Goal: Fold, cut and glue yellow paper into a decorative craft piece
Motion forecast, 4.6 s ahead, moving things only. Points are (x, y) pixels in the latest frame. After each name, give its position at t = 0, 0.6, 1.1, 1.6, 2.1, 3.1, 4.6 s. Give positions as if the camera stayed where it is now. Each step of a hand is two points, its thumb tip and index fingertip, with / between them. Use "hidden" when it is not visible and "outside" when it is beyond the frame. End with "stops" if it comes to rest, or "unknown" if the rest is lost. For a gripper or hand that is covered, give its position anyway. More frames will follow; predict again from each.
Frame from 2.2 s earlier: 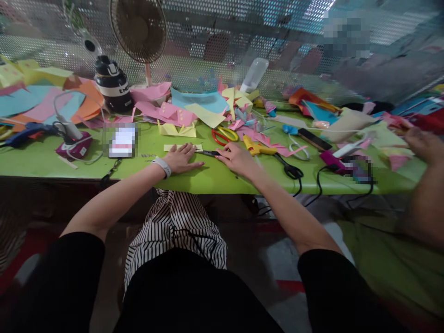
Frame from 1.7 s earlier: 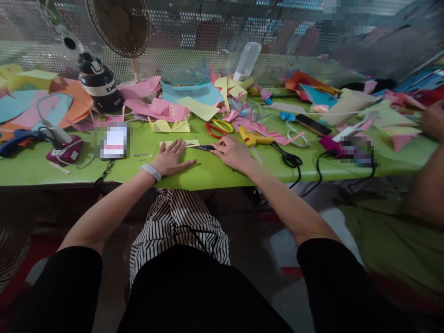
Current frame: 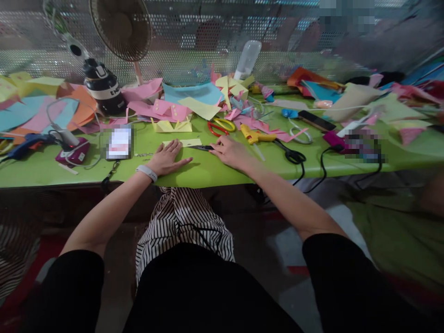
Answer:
red and black utility knife: (208, 148) (205, 148) (203, 150) (202, 148) (200, 150) (200, 149) (195, 150)
left hand: (191, 159)/(182, 142) (192, 161)/(183, 143) (192, 162)/(183, 143) (182, 162)/(175, 144) (183, 163)/(176, 144) (189, 159)/(179, 143) (183, 162)/(175, 144)
right hand: (210, 150)/(209, 148) (208, 150)/(206, 148) (205, 152)/(204, 151) (204, 152)/(202, 149) (203, 153)/(201, 149) (202, 152)/(201, 149) (197, 153)/(196, 151)

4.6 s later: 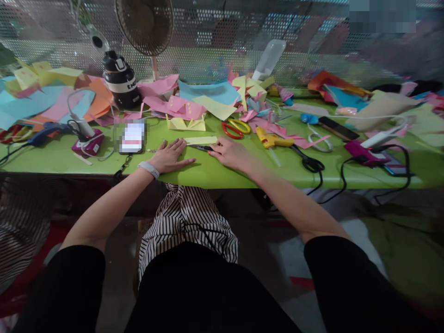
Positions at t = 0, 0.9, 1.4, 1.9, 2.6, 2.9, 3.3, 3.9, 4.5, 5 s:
red and black utility knife: (207, 149) (206, 148) (204, 148) (212, 150) (245, 125) (236, 102) (234, 116) stops
thin yellow paper strip: hidden hidden hidden (195, 146) (195, 146) (195, 146) (193, 149) (194, 144) (202, 134) (195, 130)
left hand: (195, 161)/(188, 141) (191, 158)/(185, 140) (191, 157)/(185, 140) (188, 156)/(185, 139) (198, 157)/(198, 139) (197, 154)/(197, 140) (195, 147)/(195, 136) (191, 144)/(192, 135) (203, 140)/(207, 137) (203, 128)/(202, 134)
right hand: (210, 152)/(209, 150) (208, 152)/(207, 149) (207, 152)/(206, 150) (217, 155)/(212, 151) (241, 126)/(240, 127) (236, 107)/(239, 108) (208, 143)/(209, 140) (206, 138)/(206, 140) (204, 131)/(201, 139) (234, 130)/(233, 128)

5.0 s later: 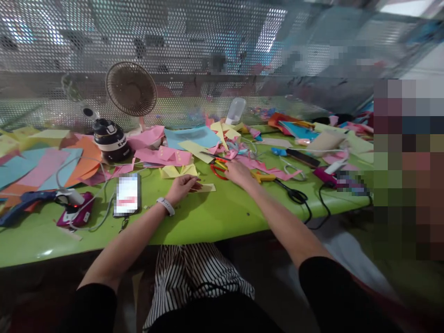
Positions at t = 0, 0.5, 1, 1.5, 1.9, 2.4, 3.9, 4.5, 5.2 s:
thin yellow paper strip: (194, 180) (194, 178) (192, 176) (192, 172) (193, 172) (193, 173) (172, 195) stops
red and yellow scissors: (219, 167) (218, 166) (231, 177) (227, 189) (225, 187) (225, 190) (233, 181) (227, 172) (233, 170)
left hand: (201, 178)/(200, 182) (200, 177)/(198, 180) (193, 174)/(194, 176) (195, 170)/(193, 174) (194, 170)/(193, 175) (196, 172)/(193, 173) (193, 179)/(192, 182) (192, 177)/(190, 177) (196, 178)/(192, 179)
right hand: (226, 171)/(224, 169) (224, 175)/(223, 171) (222, 179)/(233, 182) (222, 201)/(229, 195) (220, 201)/(230, 195) (218, 202)/(230, 197) (224, 185)/(235, 190) (224, 178)/(231, 177) (252, 174)/(248, 175)

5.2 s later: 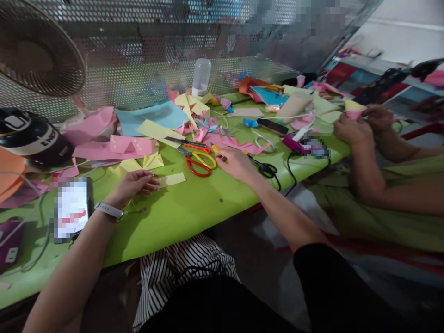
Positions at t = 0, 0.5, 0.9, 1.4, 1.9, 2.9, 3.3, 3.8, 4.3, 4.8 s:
thin yellow paper strip: (132, 201) (133, 202) (133, 202) (142, 202) (143, 206) (141, 174) (138, 172) (130, 205) (129, 206) (130, 200)
black scissors: (264, 168) (264, 167) (279, 136) (167, 172) (157, 174) (167, 172) (172, 177) (169, 185) stops
left hand: (157, 176)/(154, 178) (158, 175)/(155, 177) (157, 174)/(154, 177) (157, 178)/(158, 179) (157, 173)/(159, 174) (145, 172)/(146, 172) (141, 173)/(142, 171) (140, 176)/(141, 177) (143, 178)/(143, 178) (144, 178)/(145, 179)
right hand: (220, 158)/(217, 160) (272, 166)/(272, 165) (280, 134)/(278, 133) (174, 166)/(173, 165) (167, 178)/(166, 169) (166, 178)/(170, 176) (167, 186)/(176, 183) (165, 197)/(175, 191) (164, 200)/(174, 192) (165, 201)/(174, 193)

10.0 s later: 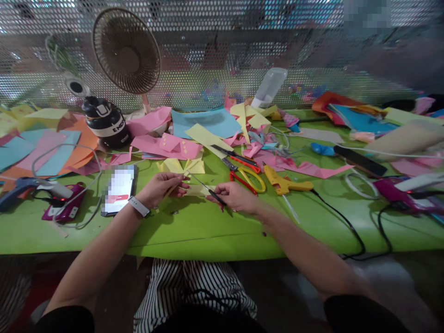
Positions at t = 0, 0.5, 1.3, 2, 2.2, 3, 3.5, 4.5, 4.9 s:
thin yellow paper strip: (169, 191) (167, 186) (184, 173) stops
left hand: (185, 177)/(187, 180) (181, 170)/(180, 172) (184, 175)/(185, 175) (185, 178)/(188, 177) (185, 179)/(188, 178) (183, 174)/(185, 174) stops

